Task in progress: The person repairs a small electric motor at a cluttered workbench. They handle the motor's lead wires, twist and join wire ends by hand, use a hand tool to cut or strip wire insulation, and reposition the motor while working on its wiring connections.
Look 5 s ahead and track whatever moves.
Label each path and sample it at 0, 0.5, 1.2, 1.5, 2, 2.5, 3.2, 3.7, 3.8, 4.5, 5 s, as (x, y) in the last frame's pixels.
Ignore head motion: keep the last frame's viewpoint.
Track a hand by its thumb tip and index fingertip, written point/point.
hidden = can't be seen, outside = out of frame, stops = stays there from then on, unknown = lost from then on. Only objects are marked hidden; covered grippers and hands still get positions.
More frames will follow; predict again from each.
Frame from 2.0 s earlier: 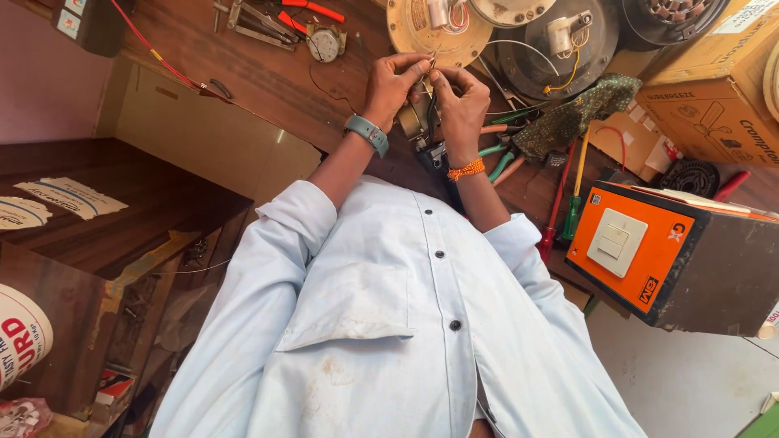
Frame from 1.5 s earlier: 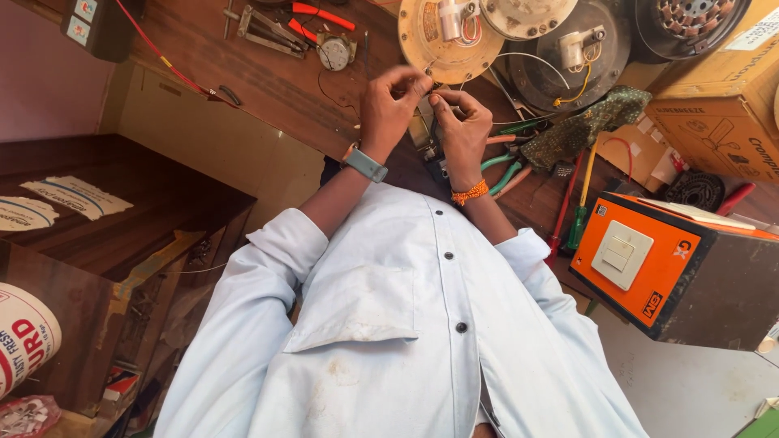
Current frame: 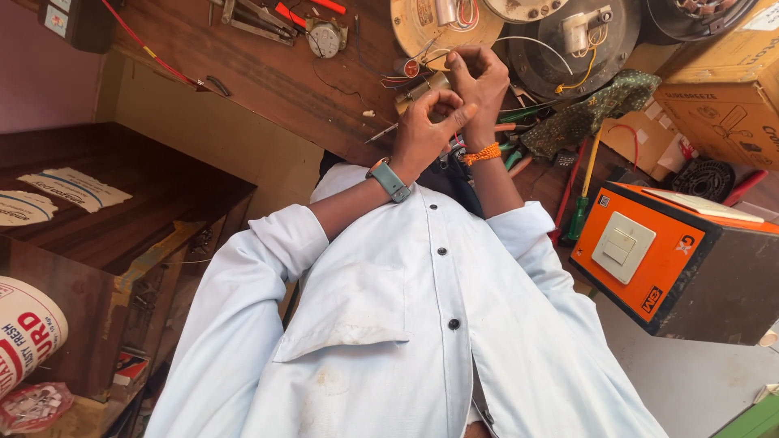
small metal motor with lead wires: (421, 94) (422, 83) (427, 93) (433, 89) (446, 96) (451, 108) (455, 111) (439, 123) (440, 122) (437, 132) (442, 125)
left hand: (463, 103)/(457, 106) (449, 103)/(462, 88) (427, 56)/(426, 49) (421, 48)/(426, 40) (444, 52)/(445, 47) (455, 66)/(457, 59) (460, 69)/(462, 62) (460, 70)/(462, 60) (459, 67)/(463, 58) (463, 75)/(463, 68) (461, 78)/(465, 75)
right hand: (454, 52)/(456, 55) (459, 50)/(460, 56) (437, 60)/(444, 49) (446, 54)/(445, 44) (462, 59)/(460, 50) (475, 75)/(471, 67) (474, 72)/(467, 80) (481, 67)/(482, 78) (480, 59)/(479, 73) (467, 100)/(463, 99) (481, 68)/(480, 37)

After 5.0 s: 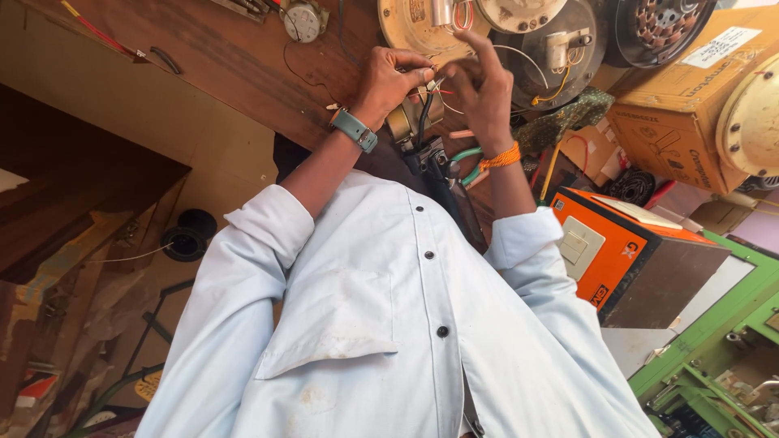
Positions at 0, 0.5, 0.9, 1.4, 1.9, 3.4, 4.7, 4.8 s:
left hand: (432, 71)/(434, 68) (435, 69)/(436, 64) (430, 67)/(432, 59) (431, 61)/(430, 53) (427, 60)/(431, 51) (432, 68)/(431, 60) (427, 58)/(422, 49) (427, 55)/(419, 47)
right hand: (454, 64)/(457, 33) (445, 68)/(449, 57) (440, 67)/(447, 61) (444, 70)/(448, 48) (443, 66)/(443, 58) (444, 84)/(440, 61) (453, 67)/(455, 45) (455, 78)/(462, 50)

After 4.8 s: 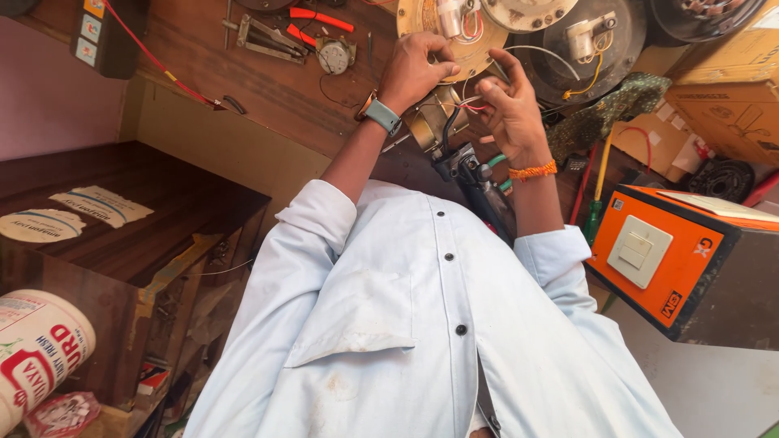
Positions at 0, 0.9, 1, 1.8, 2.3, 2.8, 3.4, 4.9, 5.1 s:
small metal motor with lead wires: (436, 119) (426, 105) stops
green patterned cloth: (606, 111) (606, 111) (606, 111) (606, 111) (606, 111) (606, 111) (593, 112) (630, 110) (624, 91)
left hand: (457, 66)/(449, 60) (419, 72)/(421, 73) (418, 74)/(419, 74) (386, 39)/(376, 46) (397, 97)/(391, 79) (416, 55)/(407, 54) (315, 76)/(353, 89) (572, 78)/(618, 66) (611, 98)/(656, 30)
right hand: (485, 83)/(491, 55) (506, 122)/(502, 119) (507, 125)/(502, 122) (503, 130)/(493, 133) (507, 126)/(497, 129) (510, 128)/(500, 130) (579, 133)/(609, 126) (626, 69)/(656, 59) (719, 53)/(663, 48)

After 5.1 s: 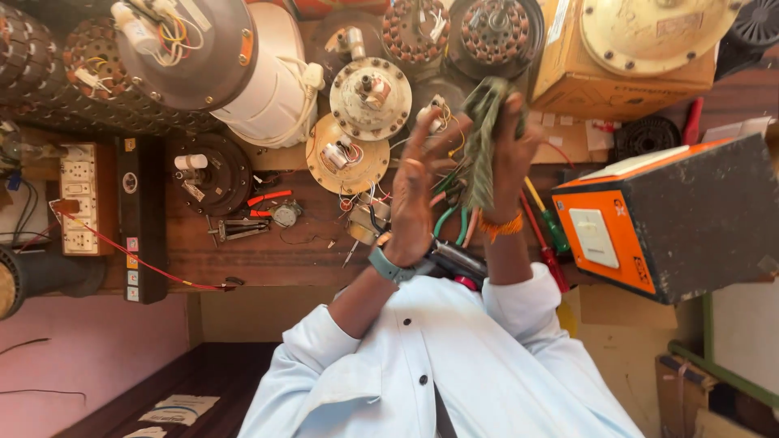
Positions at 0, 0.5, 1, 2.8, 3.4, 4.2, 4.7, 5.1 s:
green patterned cloth: (484, 144) (447, 188) (464, 178) (514, 113) stops
left hand: (426, 171)/(443, 117) (431, 144)/(432, 144) (456, 184)/(467, 146) unknown
right hand: (511, 97)/(484, 109) (431, 179)/(432, 170) (450, 162)/(453, 146) unknown

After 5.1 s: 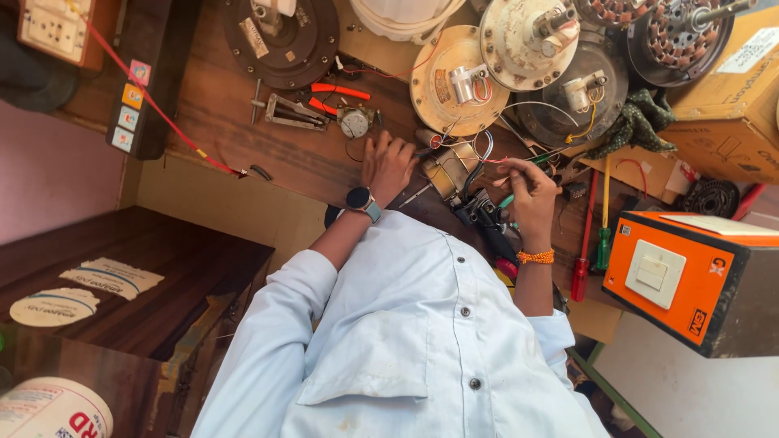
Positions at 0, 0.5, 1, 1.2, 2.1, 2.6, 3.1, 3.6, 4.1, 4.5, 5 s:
small metal motor with lead wires: (452, 169) (452, 169) (452, 169) (452, 169) (455, 193) (456, 192) (457, 188) (456, 190) (457, 186) (457, 188) (482, 188)
small cylindrical capacitor: (430, 137) (430, 137) (430, 137) (430, 137) (430, 137) (428, 155) (430, 149) (440, 143) (421, 126) (415, 146) (423, 157)
left hand: (415, 161)/(414, 145) (419, 162)/(419, 157) (408, 154)/(406, 149) (392, 141)/(391, 132) (425, 166)/(427, 160) (418, 162)/(425, 158) (432, 173)/(436, 165) (439, 164)/(449, 117) (420, 135)/(426, 94) (415, 149)/(414, 104) (485, 183)/(482, 161)
right hand: (513, 168)/(503, 162) (477, 200)/(493, 170) (482, 244)/(487, 209) (510, 193)/(507, 177) (478, 165)/(456, 144) (460, 151)/(447, 147) (470, 159)/(449, 147) (465, 166)/(460, 148) (468, 147)/(466, 142) (487, 155)/(482, 151) (491, 158)/(488, 153)

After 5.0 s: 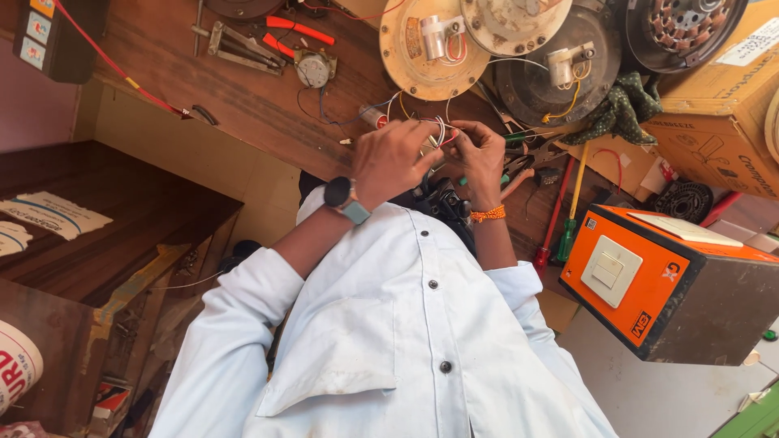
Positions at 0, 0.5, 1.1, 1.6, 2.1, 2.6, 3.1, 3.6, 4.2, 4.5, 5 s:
small metal motor with lead wires: (436, 161) (414, 169) (412, 163) (408, 164) (410, 162) (408, 161) (406, 151) (410, 151) (393, 153) (396, 157) (398, 175)
left hand: (435, 155)/(434, 130) (415, 136)/(419, 136) (434, 113)/(433, 106) (417, 97)/(413, 96) (411, 107)/(414, 100) (409, 105)/(414, 118) (417, 108)/(422, 113) (417, 104)/(425, 109) (379, 119)/(386, 113) (373, 150)/(378, 149) (372, 172)/(375, 167)
right hand: (453, 129)/(451, 124) (455, 132)/(446, 128) (445, 109)/(444, 102) (449, 119)/(443, 120) (440, 149)/(439, 144) (447, 125)/(444, 128) (447, 103)/(446, 107) (449, 103)/(446, 106) (414, 139)/(412, 134) (405, 184)/(406, 180) (417, 206)/(416, 203)

